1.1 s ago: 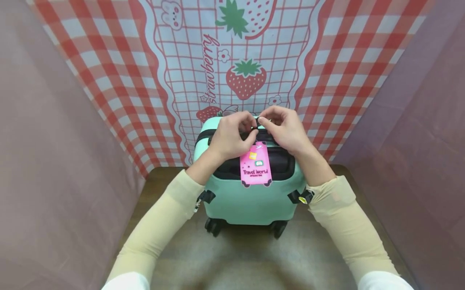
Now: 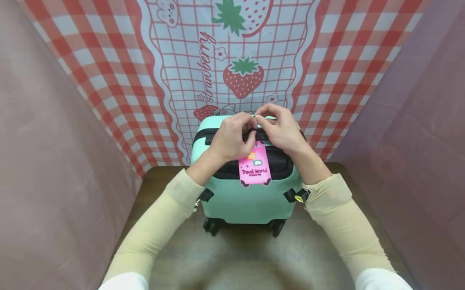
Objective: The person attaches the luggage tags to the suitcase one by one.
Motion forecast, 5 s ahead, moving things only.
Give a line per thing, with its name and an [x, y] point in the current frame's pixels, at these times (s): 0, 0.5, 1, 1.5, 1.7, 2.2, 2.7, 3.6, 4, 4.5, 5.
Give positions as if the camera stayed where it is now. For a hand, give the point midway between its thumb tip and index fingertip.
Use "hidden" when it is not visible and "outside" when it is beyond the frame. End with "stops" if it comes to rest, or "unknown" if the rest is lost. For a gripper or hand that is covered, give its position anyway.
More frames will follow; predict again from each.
left hand: [258, 129] [254, 113] [251, 110] [258, 118] [259, 117] [256, 115] [254, 115] [255, 115] [256, 114] [261, 121] [262, 128]
right hand: [260, 117] [258, 117] [265, 112] [261, 126] [259, 126] [256, 126] [255, 126] [255, 127] [256, 129] [266, 117] [267, 117]

